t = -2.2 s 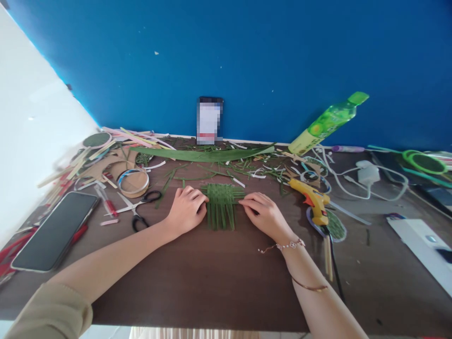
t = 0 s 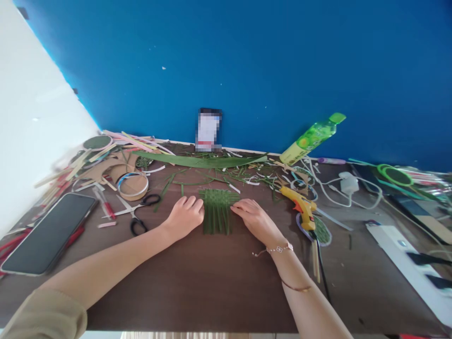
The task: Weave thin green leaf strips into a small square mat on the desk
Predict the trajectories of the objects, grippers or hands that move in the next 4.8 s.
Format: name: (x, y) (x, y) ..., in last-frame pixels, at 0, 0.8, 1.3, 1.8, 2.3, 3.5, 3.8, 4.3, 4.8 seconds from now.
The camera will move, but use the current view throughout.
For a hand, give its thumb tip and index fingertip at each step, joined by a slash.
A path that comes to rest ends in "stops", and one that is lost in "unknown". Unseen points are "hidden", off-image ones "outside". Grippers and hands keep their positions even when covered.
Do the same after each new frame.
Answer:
thin green leaf strip: (163, 192) (163, 192) (163, 192) (166, 188) (168, 184) (165, 178) (166, 181) (177, 197) (239, 201)
left hand: (197, 206)/(197, 211) (196, 205)/(198, 209) (191, 203)/(201, 201) (174, 171)/(183, 168) (163, 191)/(164, 192) (162, 187)/(160, 189) (162, 188)/(161, 191) (181, 181)/(178, 182) (236, 209)/(228, 204)
right hand: (240, 211)/(229, 212) (242, 210)/(228, 209) (247, 208)/(231, 205) (253, 199)/(242, 194) (255, 198)/(244, 195) (251, 200)/(240, 199) (250, 201)/(240, 200) (250, 201)/(239, 201) (238, 207)/(233, 205)

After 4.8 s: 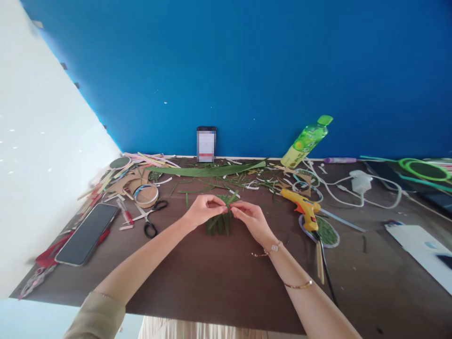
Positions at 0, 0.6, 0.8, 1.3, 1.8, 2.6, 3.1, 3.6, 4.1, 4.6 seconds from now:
thin green leaf strip: (230, 202) (253, 194) (250, 197) (233, 208) (233, 209) (232, 211) (231, 212) (230, 213) stops
left hand: (229, 209)/(224, 206) (220, 207)/(223, 207) (220, 227)/(226, 216) (223, 236)/(229, 220) (224, 235)/(230, 220) (223, 232)/(229, 220) (223, 233)/(229, 220) (223, 233)/(227, 220) stops
right hand: (231, 208)/(229, 207) (251, 196)/(251, 196) (250, 199)/(247, 199) (242, 209)/(233, 210) (244, 209)/(235, 210) (239, 210)/(235, 212) (236, 211)/(234, 214) (237, 213)/(231, 215) stops

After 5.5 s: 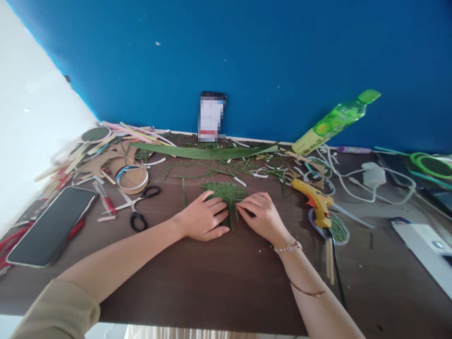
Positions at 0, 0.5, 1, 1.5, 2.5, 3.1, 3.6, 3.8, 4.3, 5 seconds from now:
left hand: (227, 229)/(228, 213) (228, 228)/(228, 211) (225, 233)/(227, 211) (224, 230)/(224, 211) (225, 228)/(223, 212) (225, 228)/(221, 212) (226, 227)/(222, 213) (226, 231)/(222, 215) (226, 230)/(225, 212) (223, 229)/(218, 214)

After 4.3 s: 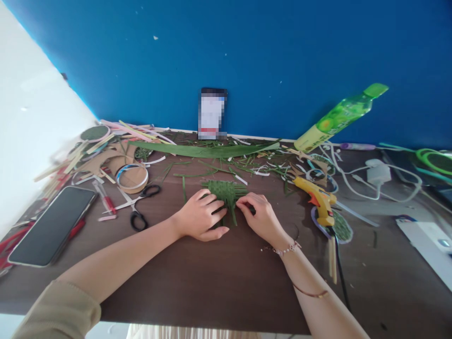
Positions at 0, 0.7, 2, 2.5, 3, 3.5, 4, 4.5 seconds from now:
left hand: (227, 229)/(226, 211) (224, 228)/(219, 213) (216, 213)/(214, 215) (221, 219)/(217, 219) (223, 219)/(217, 212) stops

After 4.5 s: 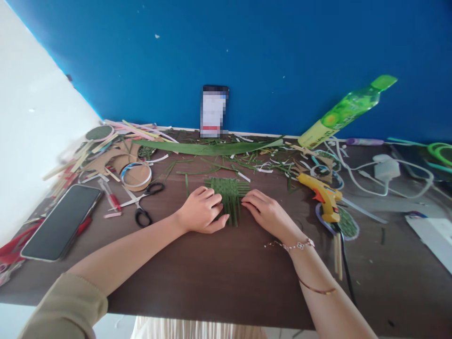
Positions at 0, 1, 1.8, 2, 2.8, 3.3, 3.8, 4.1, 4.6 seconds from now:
left hand: (228, 216)/(219, 209) (221, 222)/(218, 216) (220, 218)/(217, 218) (220, 213)/(217, 211) (213, 220)/(216, 210) (214, 220)/(217, 210) (214, 221)/(217, 206) (214, 222)/(218, 205) (215, 229)/(220, 205)

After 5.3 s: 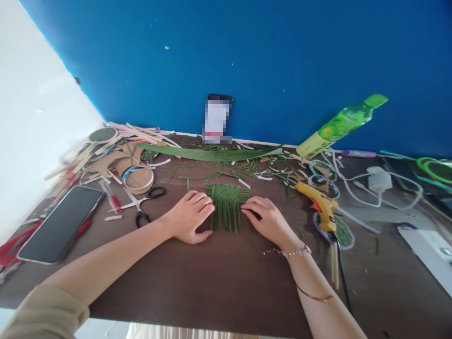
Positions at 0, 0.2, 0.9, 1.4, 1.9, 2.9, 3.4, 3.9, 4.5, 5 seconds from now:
left hand: (211, 231)/(212, 211) (211, 226)/(212, 215) (211, 217)/(212, 215) (214, 219)/(214, 218) (212, 214)/(211, 206) (213, 213)/(214, 205) (212, 211)/(211, 205) (210, 207)/(207, 204) (207, 205)/(205, 203) (207, 202)/(204, 203)

